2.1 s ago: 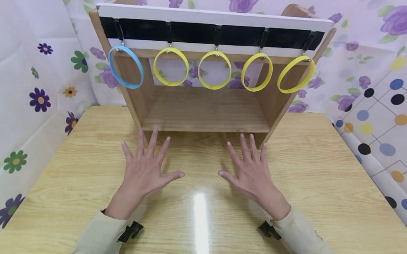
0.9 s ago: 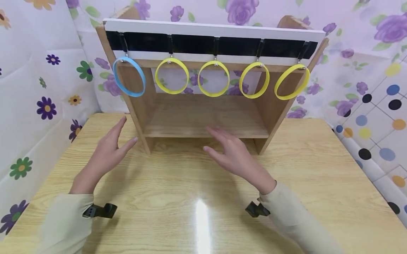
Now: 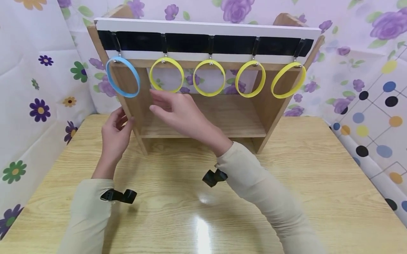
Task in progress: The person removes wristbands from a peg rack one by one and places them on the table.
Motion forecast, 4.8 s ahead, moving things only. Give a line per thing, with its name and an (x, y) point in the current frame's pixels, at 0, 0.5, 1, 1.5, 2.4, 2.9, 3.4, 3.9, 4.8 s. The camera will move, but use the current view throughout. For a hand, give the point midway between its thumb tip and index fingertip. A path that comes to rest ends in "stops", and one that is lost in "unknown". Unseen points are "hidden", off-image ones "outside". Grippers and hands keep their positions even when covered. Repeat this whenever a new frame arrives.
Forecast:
blue wristband: (123, 77) (123, 77) (121, 77) (119, 76) (119, 92) (153, 118) (170, 122) (186, 130) (213, 144)
right hand: (149, 101) (138, 94) (133, 91) (132, 89) (138, 103) (165, 126) (180, 130) (196, 132) (220, 144)

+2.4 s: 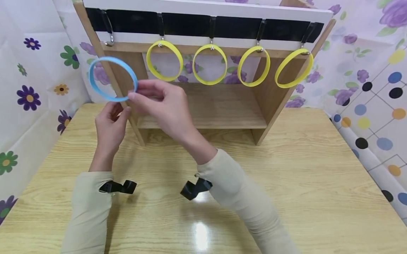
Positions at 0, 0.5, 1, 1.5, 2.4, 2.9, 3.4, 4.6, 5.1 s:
blue wristband: (113, 79) (150, 107) (168, 112) (185, 120) (213, 135) (221, 144) (234, 149) (233, 151) (229, 151)
right hand: (133, 92) (162, 116) (178, 120) (195, 123) (220, 135) (230, 144) (240, 149) stops

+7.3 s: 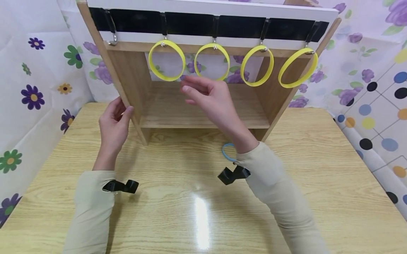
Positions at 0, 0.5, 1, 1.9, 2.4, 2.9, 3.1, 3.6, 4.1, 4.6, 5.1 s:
yellow wristband: (167, 61) (167, 60) (165, 60) (165, 68) (186, 101) (204, 116) (210, 120) (227, 130) (239, 137) (247, 145) (251, 150)
right hand: (182, 85) (175, 76) (175, 73) (179, 80) (197, 106) (212, 118) (218, 122) (235, 128) (245, 134) (252, 141) (257, 146)

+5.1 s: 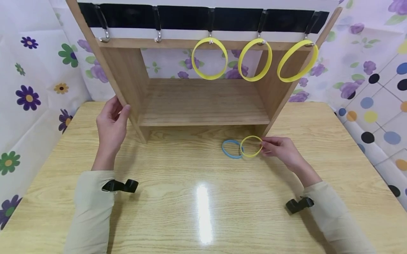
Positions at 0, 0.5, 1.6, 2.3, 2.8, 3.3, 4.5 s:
right hand: (257, 142) (260, 144) (261, 143) (246, 128) (232, 104) (217, 85) (205, 73)

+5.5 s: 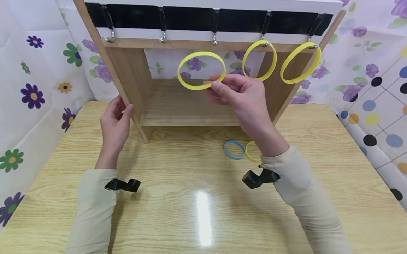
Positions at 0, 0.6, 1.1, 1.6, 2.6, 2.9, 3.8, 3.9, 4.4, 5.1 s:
yellow wristband: (202, 71) (216, 105) (233, 120) (251, 127) (274, 144) (278, 147) (275, 150) stops
right hand: (209, 85) (223, 107) (238, 121) (256, 127) (279, 141) (282, 144) (280, 148) (280, 148) (284, 140) (276, 122)

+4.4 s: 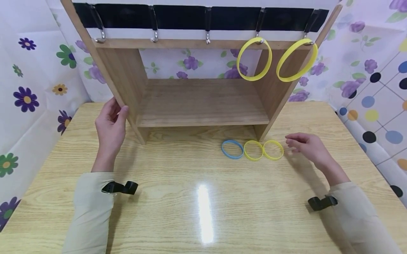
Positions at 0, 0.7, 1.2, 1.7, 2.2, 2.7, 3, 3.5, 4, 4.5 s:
yellow wristband: (254, 59) (254, 59) (254, 59) (254, 59) (254, 59) (253, 57) (252, 54) (249, 49) (242, 69) (241, 92)
right hand: (282, 138) (274, 120) (264, 103) (255, 86) (248, 79) (252, 75) (254, 69) (253, 65) (249, 79) (247, 96)

